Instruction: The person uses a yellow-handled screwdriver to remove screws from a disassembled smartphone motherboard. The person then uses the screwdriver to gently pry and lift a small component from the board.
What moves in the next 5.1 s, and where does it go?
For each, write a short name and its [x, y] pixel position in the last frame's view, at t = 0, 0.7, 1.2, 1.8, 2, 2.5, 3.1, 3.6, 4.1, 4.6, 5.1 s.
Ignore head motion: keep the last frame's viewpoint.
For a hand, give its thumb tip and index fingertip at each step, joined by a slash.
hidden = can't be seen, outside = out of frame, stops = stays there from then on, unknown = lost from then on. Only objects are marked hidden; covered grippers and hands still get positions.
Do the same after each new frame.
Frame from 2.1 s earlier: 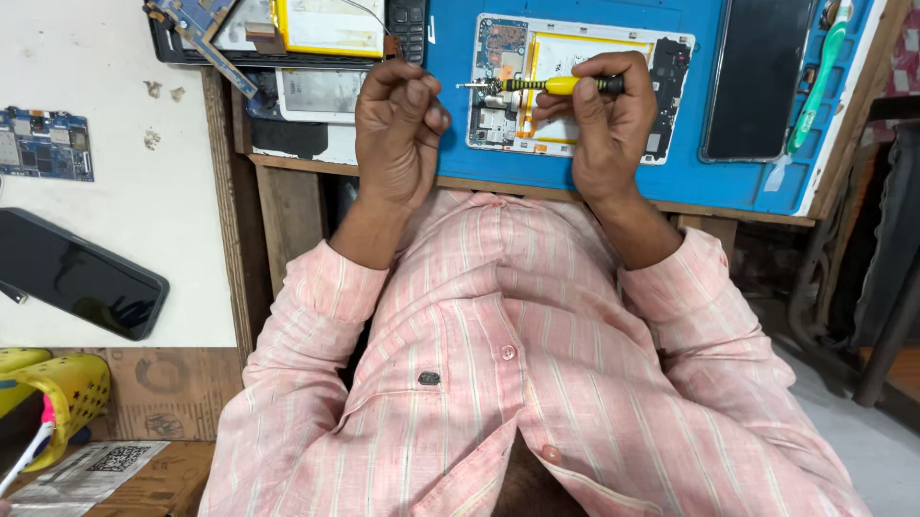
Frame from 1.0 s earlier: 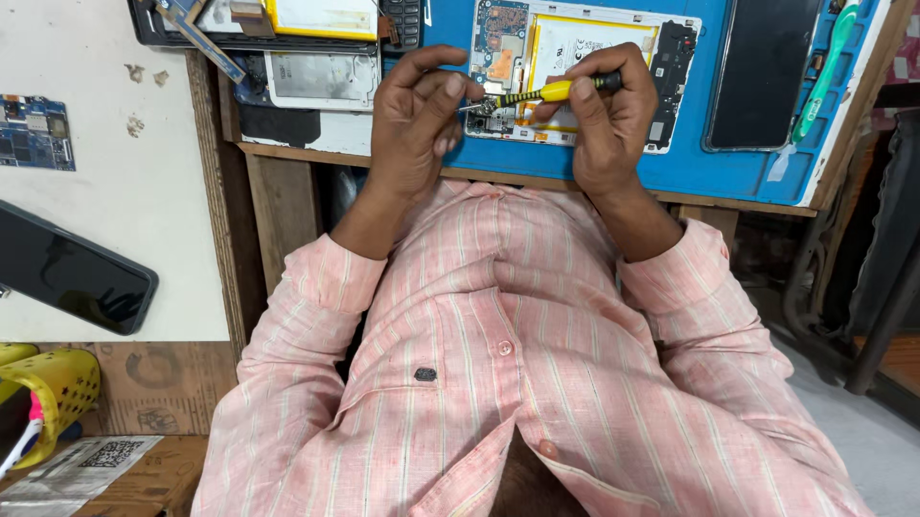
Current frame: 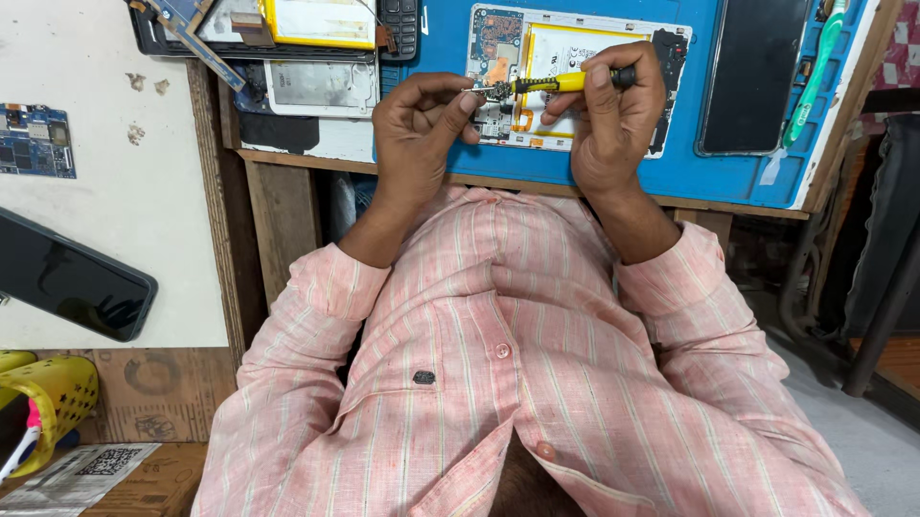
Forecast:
yellow and black screwdriver: [555, 83] [691, 47] [633, 157] [628, 158] [626, 158] [618, 157] [685, 116] [675, 111] [673, 114] stops
left hand: [468, 101]/[467, 84] [460, 99]/[456, 86] [537, 189]/[536, 178] [533, 180]/[535, 166] [534, 182]/[536, 168] [534, 179]/[534, 167] [451, 126]/[479, 78] [416, 118]/[459, 57] [413, 117]/[453, 59] [428, 127]/[457, 115] [464, 139]/[462, 143]
right hand: [603, 71]/[593, 68] [724, 55]/[726, 33] [632, 160]/[726, 131] [628, 169]/[711, 145] [625, 165]/[709, 144] [618, 169]/[698, 144] [693, 121]/[777, 97] [686, 116]/[760, 89] stops

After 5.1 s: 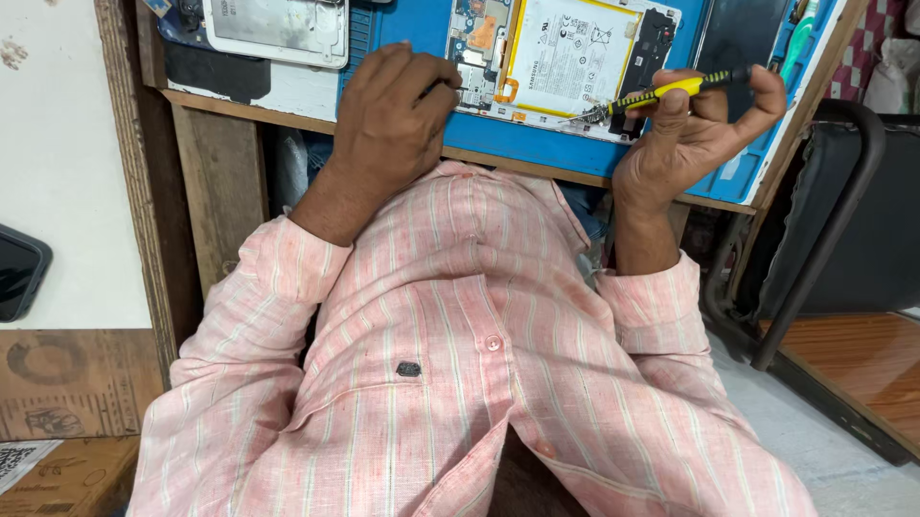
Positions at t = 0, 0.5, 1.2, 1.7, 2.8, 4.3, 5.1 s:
yellow and black screwdriver: [661, 95] [657, 95] [657, 91] [766, 81] [762, 70] [753, 94] [753, 85]
opened white tablet with exposed battery and motherboard: [561, 56] [561, 56] [561, 56] [561, 56] [561, 56] [567, 45] [573, 35]
left hand: [446, 98]/[445, 102] [449, 101]/[457, 93] [470, 125]/[513, 90] [470, 118]/[522, 87] [481, 107]/[504, 69] [481, 105]/[489, 58] [486, 100]/[490, 59]
right hand: [677, 97]/[746, 77] [673, 97]/[745, 76] [672, 95]/[743, 72] [786, 85]/[866, 84] [780, 73]/[859, 69] [763, 90]/[838, 86] [765, 79]/[840, 71]

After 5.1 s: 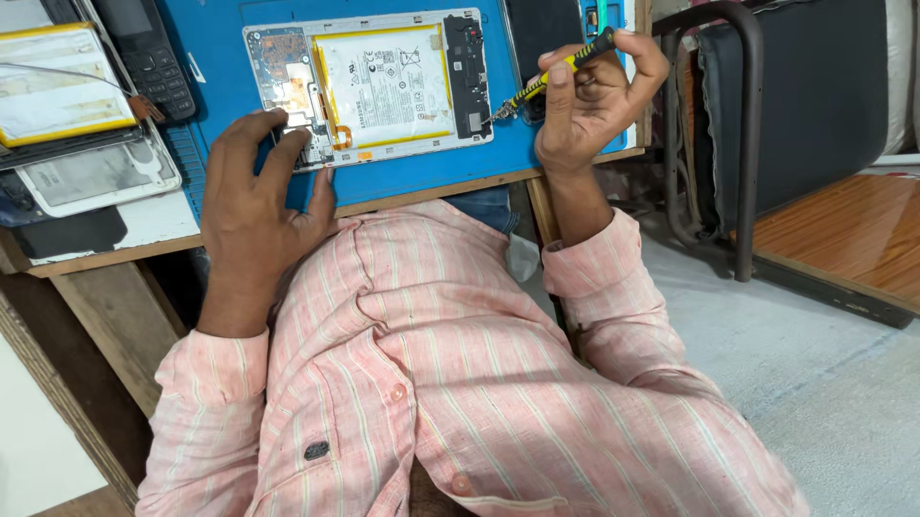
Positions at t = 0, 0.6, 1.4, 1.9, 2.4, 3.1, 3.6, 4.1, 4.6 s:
yellow and black screwdriver: [553, 75] [578, 54] [565, 63] [561, 77] [436, 51] [426, 53] [416, 65] [411, 74] [405, 80]
opened white tablet with exposed battery and motherboard: [371, 89] [374, 94] [376, 103] [384, 104] [387, 96] stops
left hand: [321, 171]/[301, 139] [318, 171]/[303, 146] [310, 180]/[284, 126] [296, 187]/[270, 140] [297, 178]/[283, 162] [302, 176]/[289, 143] [288, 182]/[286, 136] [267, 177]/[267, 121] [264, 177]/[236, 115]
right hand: [561, 65]/[618, 39] [600, 51]/[661, 26] [590, 59]/[651, 31] [585, 76]/[649, 48] [456, 44]/outside [441, 41]/outside [426, 55]/[477, 6] [422, 65]/[471, 17] [415, 72]/[462, 21]

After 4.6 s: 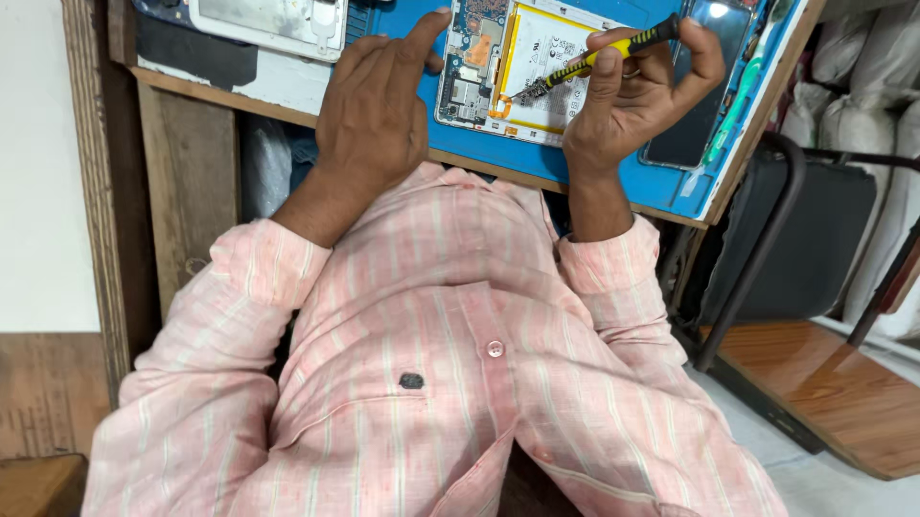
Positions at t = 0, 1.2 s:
left hand: [403, 91]/[433, 19] [434, 96]/[435, 91]

